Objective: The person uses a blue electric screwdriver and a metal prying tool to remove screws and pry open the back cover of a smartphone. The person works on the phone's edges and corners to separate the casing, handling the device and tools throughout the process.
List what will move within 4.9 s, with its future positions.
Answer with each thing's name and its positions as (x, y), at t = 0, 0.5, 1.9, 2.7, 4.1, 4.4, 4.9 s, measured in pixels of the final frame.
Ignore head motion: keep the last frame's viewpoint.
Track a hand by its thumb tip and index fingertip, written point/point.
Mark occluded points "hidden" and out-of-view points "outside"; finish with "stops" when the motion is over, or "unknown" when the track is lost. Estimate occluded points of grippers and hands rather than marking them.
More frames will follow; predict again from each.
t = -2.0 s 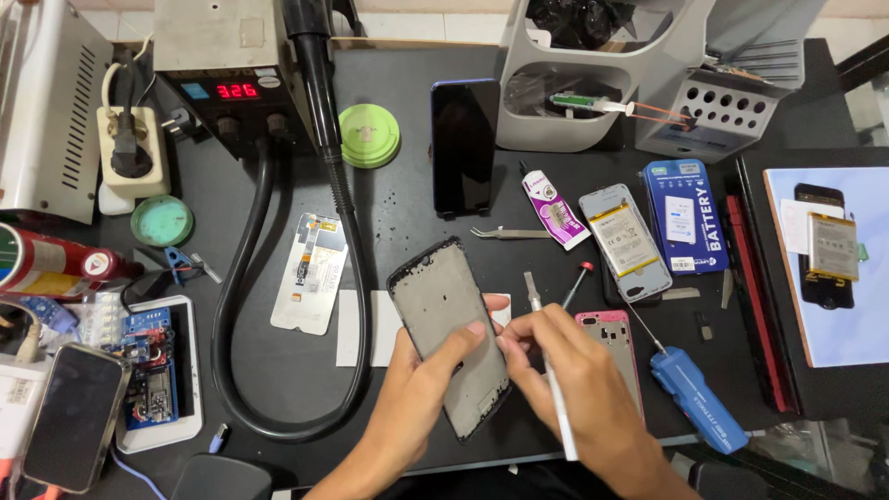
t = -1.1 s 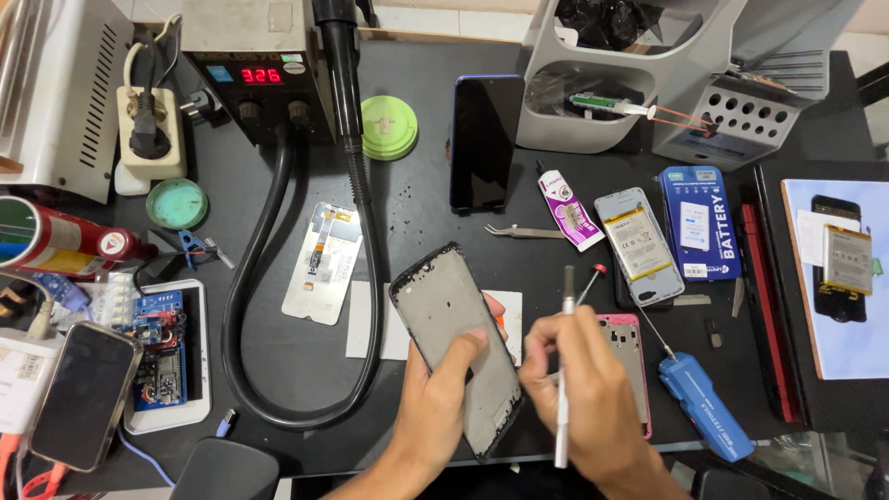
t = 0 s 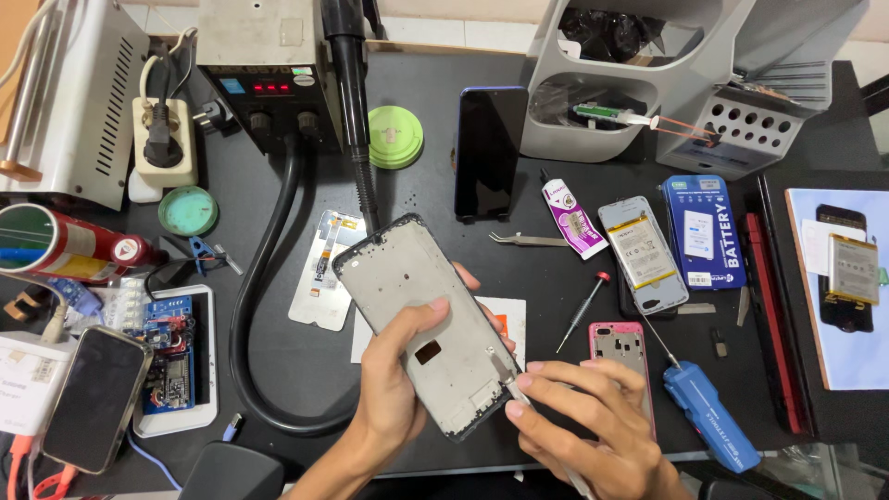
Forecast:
left hand: (434, 307)/(470, 284) (446, 311)/(477, 288) (437, 317)/(462, 287) (436, 318)/(461, 289) (447, 317)/(469, 292) stops
right hand: (517, 426)/(514, 407) (527, 429)/(515, 403) (519, 402)/(537, 400) (512, 397)/(530, 392) (537, 404)/(553, 399) (535, 403)/(550, 400) (525, 399)/(538, 393)

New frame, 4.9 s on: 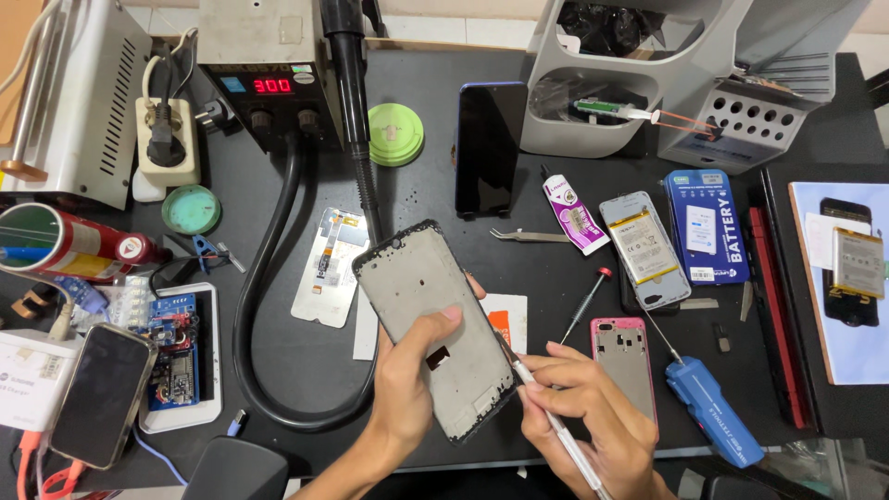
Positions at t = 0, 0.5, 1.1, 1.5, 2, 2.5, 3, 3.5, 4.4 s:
phone frame with gray metal plate: (435, 329) (440, 330) (446, 333) (443, 333) (445, 336) (449, 339) (445, 338) (450, 341) (455, 345)
left hand: (446, 315)/(468, 289) (450, 312)/(484, 296) (456, 316)/(487, 299) (454, 318)/(480, 300) (460, 319)/(485, 301) (460, 322)/(485, 301) (456, 321)/(482, 300) (460, 327)/(484, 303) (469, 329)/(489, 303)
right hand: (524, 395)/(537, 388) (538, 400)/(552, 399) (533, 399)/(544, 392) (532, 398)/(544, 389) (530, 394)/(540, 381) (528, 391)/(541, 385) (533, 400)/(546, 390) (528, 394)/(541, 388) (526, 384)/(541, 380)

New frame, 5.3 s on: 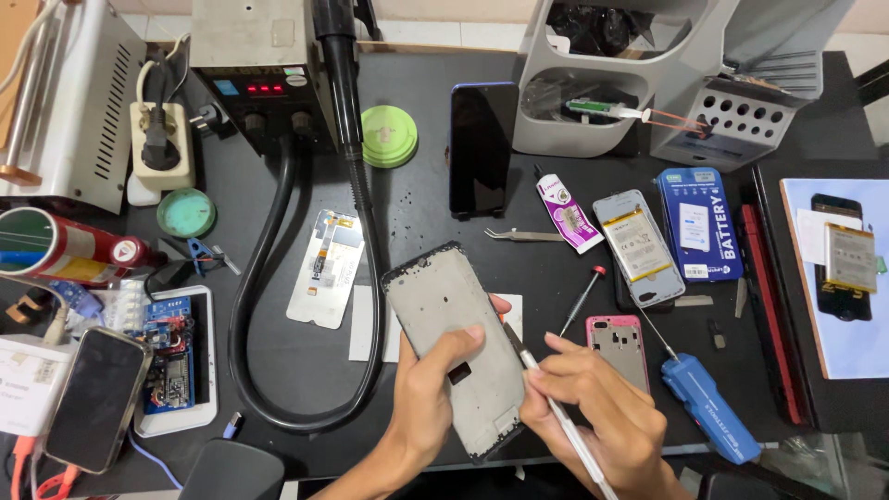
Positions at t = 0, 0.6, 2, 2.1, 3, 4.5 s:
phone frame with gray metal plate: (456, 349) (444, 335) (443, 335) (443, 337) (450, 341) (462, 359)
left hand: (469, 333)/(489, 305) (457, 319)/(479, 292) (467, 321)/(482, 295) (467, 322)/(482, 296) (474, 330)/(487, 301) (486, 346)/(498, 314)

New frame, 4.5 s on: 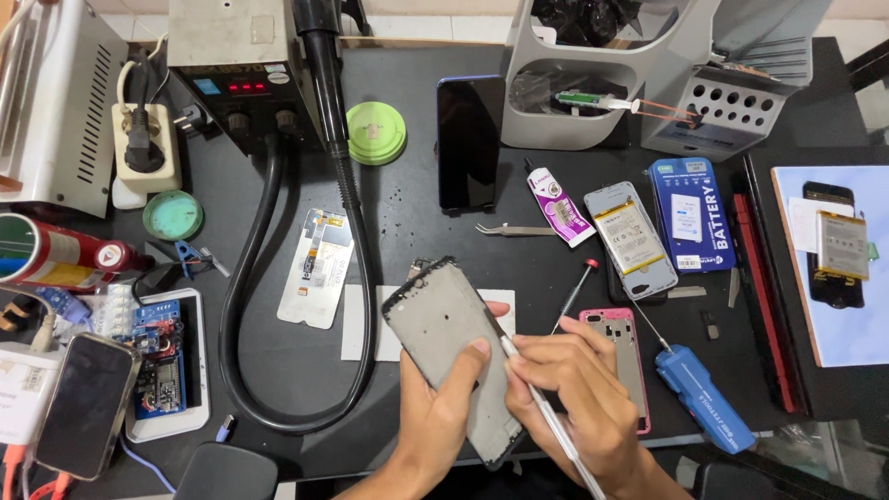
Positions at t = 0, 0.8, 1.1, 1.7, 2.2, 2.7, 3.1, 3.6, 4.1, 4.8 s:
phone frame with gray metal plate: (453, 358) (453, 349) (445, 342) (444, 343) (445, 344) (445, 343) (440, 339) (449, 348) (457, 355) (459, 340)
silver metal prying blade tool: (540, 400) (573, 389) (563, 409) (555, 409) (546, 406) (544, 402) (542, 406) (543, 396) (545, 397) (589, 389)
left hand: (477, 345)/(489, 312) (471, 333)/(487, 303) (462, 328)/(473, 301) (462, 328)/(470, 304) (466, 329)/(478, 313) (466, 328)/(465, 308) (460, 326)/(465, 303) (473, 333)/(477, 322) (479, 337)/(484, 340) (481, 331)/(481, 280)
right hand: (509, 373)/(522, 372) (532, 365)/(547, 343) (529, 383)/(545, 371) (519, 384)/(538, 381) (510, 379)/(525, 376) (507, 373)/(519, 371) (504, 375)/(514, 368) (513, 366)/(520, 361) (513, 369)/(521, 359) (547, 359)/(564, 343)

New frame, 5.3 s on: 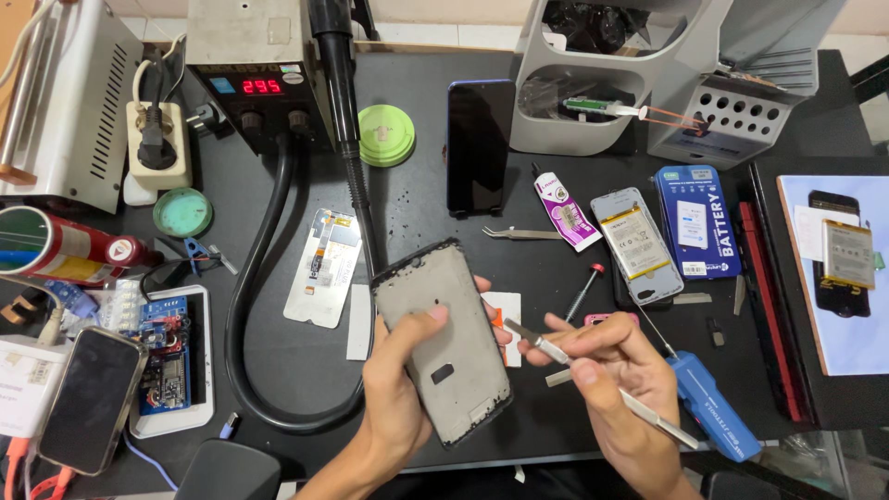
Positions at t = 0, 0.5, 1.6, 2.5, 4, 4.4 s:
phone frame with gray metal plate: (442, 340) (434, 345) (440, 355) (449, 361) (453, 368) (459, 337)
silver metal prying blade tool: (600, 383) (541, 421) (541, 418) (534, 405) (534, 406) (599, 324)
left hand: (433, 313)/(476, 283) (422, 324)/(464, 284) (433, 340)/(469, 297) (444, 344)/(470, 305) (443, 346)/(457, 315) (452, 315)/(484, 290)
right hand: (582, 361)/(571, 343) (510, 400)/(525, 391) (511, 388)/(521, 387) (510, 382)/(521, 379) (507, 375)/(521, 370) (575, 316)/(588, 300)

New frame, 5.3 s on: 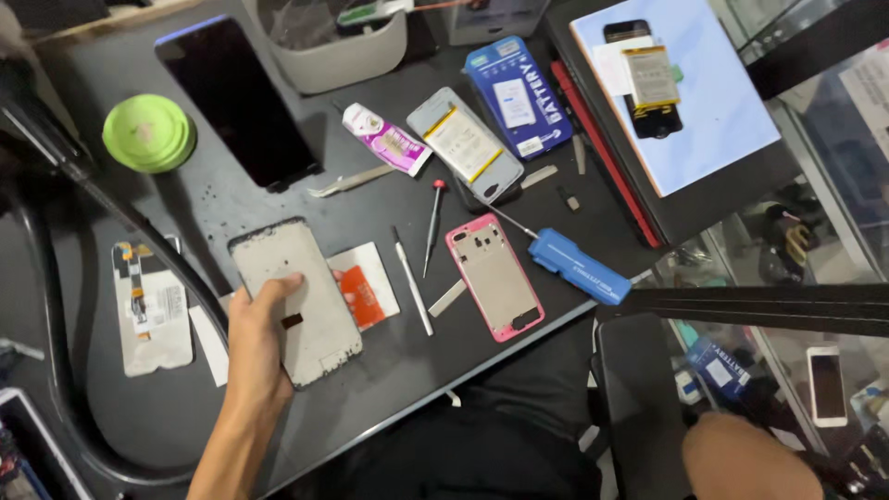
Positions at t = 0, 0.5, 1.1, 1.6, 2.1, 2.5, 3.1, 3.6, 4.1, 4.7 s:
phone frame with gray metal plate: (296, 300) (285, 310) (259, 317) (248, 329) stops
blue electric screwdriver: (579, 267) (557, 267) (550, 265) (453, 276) (452, 283) stops
left hand: (293, 283)/(312, 268) (232, 274)/(298, 255) (190, 268)/(292, 248) (202, 270)/(300, 269) (215, 270)/(302, 275) (212, 271)/(303, 275) (212, 272)/(297, 271) (207, 274)/(296, 269) (195, 270)/(296, 265) (204, 269)/(305, 270)
right hand: outside (527, 270)/(536, 215) (516, 279)/(516, 231) (414, 305)/(408, 251) (418, 313)/(410, 255) (424, 315)/(414, 257) (424, 315)/(412, 261) (424, 315)/(413, 261) (422, 318)/(408, 265) (422, 314)/(413, 260)

